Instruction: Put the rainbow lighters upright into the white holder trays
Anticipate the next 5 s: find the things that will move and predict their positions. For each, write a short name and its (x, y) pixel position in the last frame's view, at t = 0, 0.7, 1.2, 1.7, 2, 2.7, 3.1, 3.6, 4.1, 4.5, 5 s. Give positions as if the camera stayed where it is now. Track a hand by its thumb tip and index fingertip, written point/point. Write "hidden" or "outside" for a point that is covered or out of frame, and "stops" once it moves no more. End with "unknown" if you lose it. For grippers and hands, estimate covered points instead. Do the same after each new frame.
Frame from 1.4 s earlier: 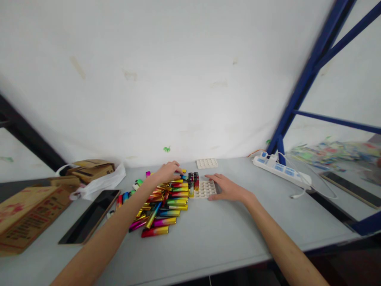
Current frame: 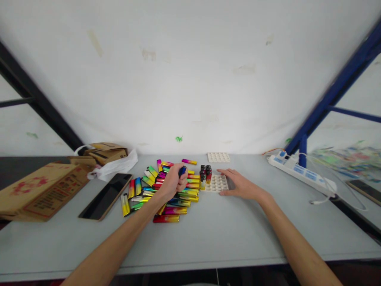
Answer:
blue and gold lighter: (182, 172) (199, 166) (207, 177) (208, 180) (208, 181) (208, 181) (208, 181) (208, 181) (208, 181) hidden hidden
magenta and gold lighter: (160, 165) (160, 165) (160, 165) (160, 165) (159, 161) (171, 164) (181, 166) (182, 175) (194, 168) (207, 178) (208, 182)
left hand: (187, 162)/(182, 178) (203, 164)/(205, 165) (211, 180)/(212, 180) (207, 177)/(212, 167) (163, 160)/(163, 159) unknown
right hand: (221, 194)/(217, 171) (220, 195)/(216, 171) (219, 187)/(216, 171) (223, 173)/(219, 168) (230, 172)/(222, 164) (223, 173)/(219, 166) (218, 193)/(216, 171) stops

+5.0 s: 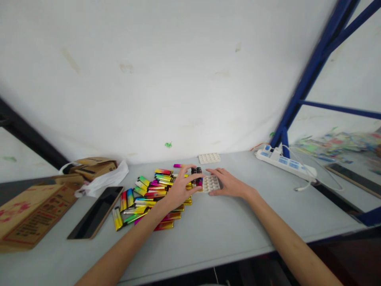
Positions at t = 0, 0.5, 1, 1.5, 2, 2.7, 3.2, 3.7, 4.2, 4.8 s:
magenta and gold lighter: (179, 166) (180, 166) (172, 162) (174, 174) (176, 172) (203, 158) (204, 168) (204, 168) (204, 172) (204, 172)
left hand: (202, 187)/(204, 177) (177, 169)/(179, 167) (173, 153)/(174, 155) (182, 172)/(175, 184) (184, 171)/(181, 181) (210, 156)/(207, 158) (209, 170)/(209, 169) (205, 167)/(207, 166) (206, 171)/(208, 171) (179, 175)/(179, 174)

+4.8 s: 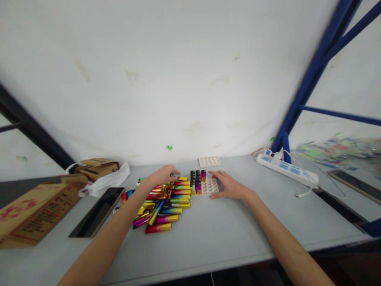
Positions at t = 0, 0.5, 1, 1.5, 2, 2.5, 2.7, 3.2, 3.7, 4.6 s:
silver and gold lighter: (180, 178) (171, 168) (170, 174) (175, 177) (176, 174) (206, 174) (203, 178) stops
red and gold lighter: (165, 173) (165, 173) (165, 173) (165, 173) (165, 173) (165, 173) (165, 173) (165, 173) (165, 173) (166, 161)
left hand: (179, 178)/(179, 176) (173, 161)/(173, 162) (172, 165)/(170, 180) (176, 167)/(177, 180) (178, 165)/(181, 174) (211, 173)/(211, 172) (204, 176)/(206, 176) (208, 178)/(209, 176) (164, 169)/(168, 167) (164, 160)/(164, 155)

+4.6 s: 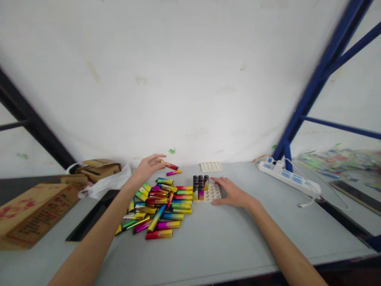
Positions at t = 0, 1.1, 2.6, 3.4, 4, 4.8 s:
red and gold lighter: (170, 165) (172, 184) (205, 182) (205, 186) stops
magenta and gold lighter: (174, 172) (174, 172) (174, 172) (174, 172) (175, 173) (172, 181)
left hand: (168, 164)/(168, 159) (177, 175)/(177, 185) (208, 182)/(208, 180) (208, 185)/(209, 187) (173, 174)/(170, 170) (175, 174)/(174, 187)

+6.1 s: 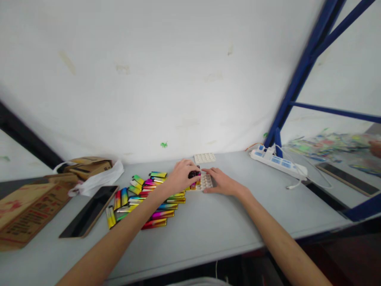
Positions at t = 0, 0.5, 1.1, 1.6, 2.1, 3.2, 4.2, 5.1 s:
green and gold lighter: (158, 174) (158, 174) (158, 175) (156, 168) (167, 172) (183, 165) (198, 181) (199, 183)
left hand: (201, 177)/(202, 175) (202, 179)/(202, 179) (158, 175)/(161, 174) (156, 171)/(154, 168) (166, 164)/(170, 174) (187, 163)/(189, 166) (198, 182)/(201, 180) (155, 174)/(152, 171)

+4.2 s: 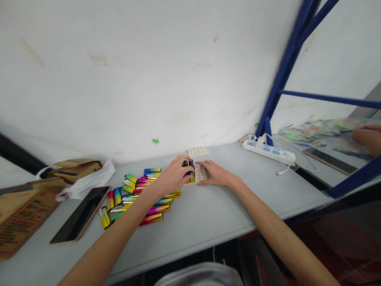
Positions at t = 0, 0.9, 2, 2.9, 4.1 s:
blue and gold lighter: (152, 170) (152, 168) (163, 173) (195, 148) (196, 163)
left hand: (191, 176)/(195, 174) (149, 171)/(145, 169) (172, 171)/(166, 181) (197, 141)/(198, 148) (195, 156)/(192, 162)

